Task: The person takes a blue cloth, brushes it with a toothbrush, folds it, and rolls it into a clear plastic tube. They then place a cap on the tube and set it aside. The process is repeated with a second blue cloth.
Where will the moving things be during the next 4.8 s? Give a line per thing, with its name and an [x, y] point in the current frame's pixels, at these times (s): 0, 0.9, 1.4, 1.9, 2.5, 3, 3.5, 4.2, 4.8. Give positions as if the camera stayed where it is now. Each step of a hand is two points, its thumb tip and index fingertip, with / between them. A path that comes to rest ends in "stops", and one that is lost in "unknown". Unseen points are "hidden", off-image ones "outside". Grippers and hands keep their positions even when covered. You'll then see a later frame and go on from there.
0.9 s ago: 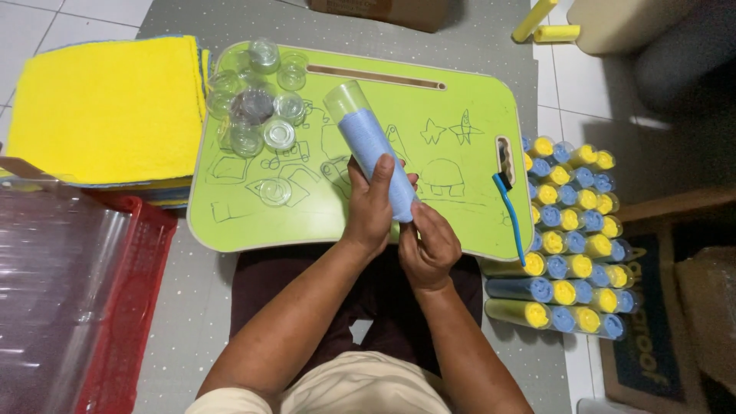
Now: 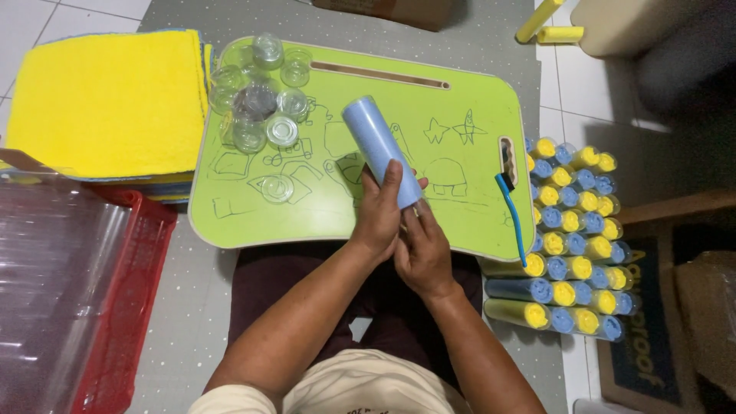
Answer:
clear plastic tube: [382, 153] [391, 169] [389, 171] [402, 166] [402, 164] [401, 162] [403, 164] [405, 164] [411, 163]
rolled blue cloth: [382, 153] [393, 167] [391, 170] [408, 162] [406, 159] [404, 159] [405, 160] [407, 159] [414, 158]
clear plastic cap: [276, 189] [274, 189] [306, 167] [407, 145] [404, 151] [401, 149] [401, 152] [404, 151] [410, 149]
left hand: [393, 159]/[385, 158] [300, 201]/[281, 174] [329, 173]/[316, 153] [408, 136]/[413, 117] [398, 163]/[393, 141] [401, 166]/[395, 145] [401, 170]/[399, 145] [403, 164]/[401, 144] [407, 162]/[407, 144]
right hand: [400, 224]/[403, 202] [397, 162]/[412, 122] [388, 182]/[431, 118] [412, 170]/[438, 112] [411, 171]/[408, 133] [407, 172]/[402, 140] [410, 171]/[401, 139] [415, 171]/[404, 142] [421, 170]/[414, 140]

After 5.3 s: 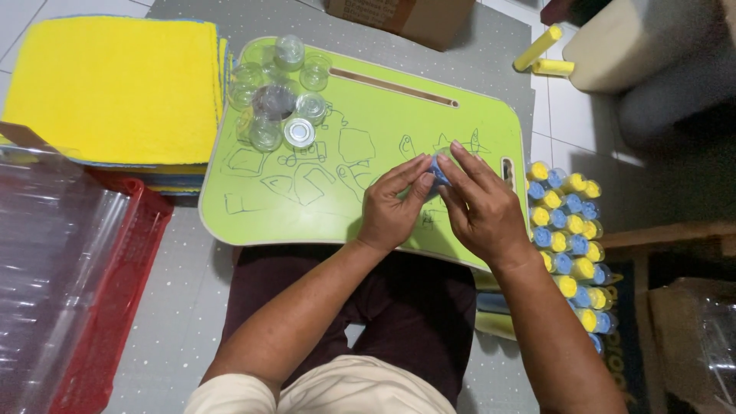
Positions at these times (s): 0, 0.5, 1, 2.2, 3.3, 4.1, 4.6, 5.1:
clear plastic tube: [434, 178] [440, 180] [442, 182] [444, 183] [445, 182] [502, 220] [672, 369] [587, 392]
rolled blue cloth: [436, 174] [442, 177] [444, 179] [446, 180] [446, 179] [503, 219] [682, 371] [589, 393]
clear plastic cap: [444, 166] [449, 169] [451, 170] [452, 174] [449, 173] [506, 217] [700, 374] [608, 399]
left hand: [430, 178]/[431, 160] [435, 181]/[432, 166] [441, 182]/[438, 167] [443, 188]/[450, 158] [451, 177]/[448, 159] [495, 220]/[496, 199] [667, 389]/[686, 369] [538, 368]/[544, 359]
right hand: [440, 186]/[435, 159] [454, 185]/[448, 160] [452, 189]/[450, 161] [453, 194]/[453, 168] [436, 191]/[455, 150] [483, 230]/[519, 193] [648, 378]/[712, 350] [580, 401]/[630, 384]

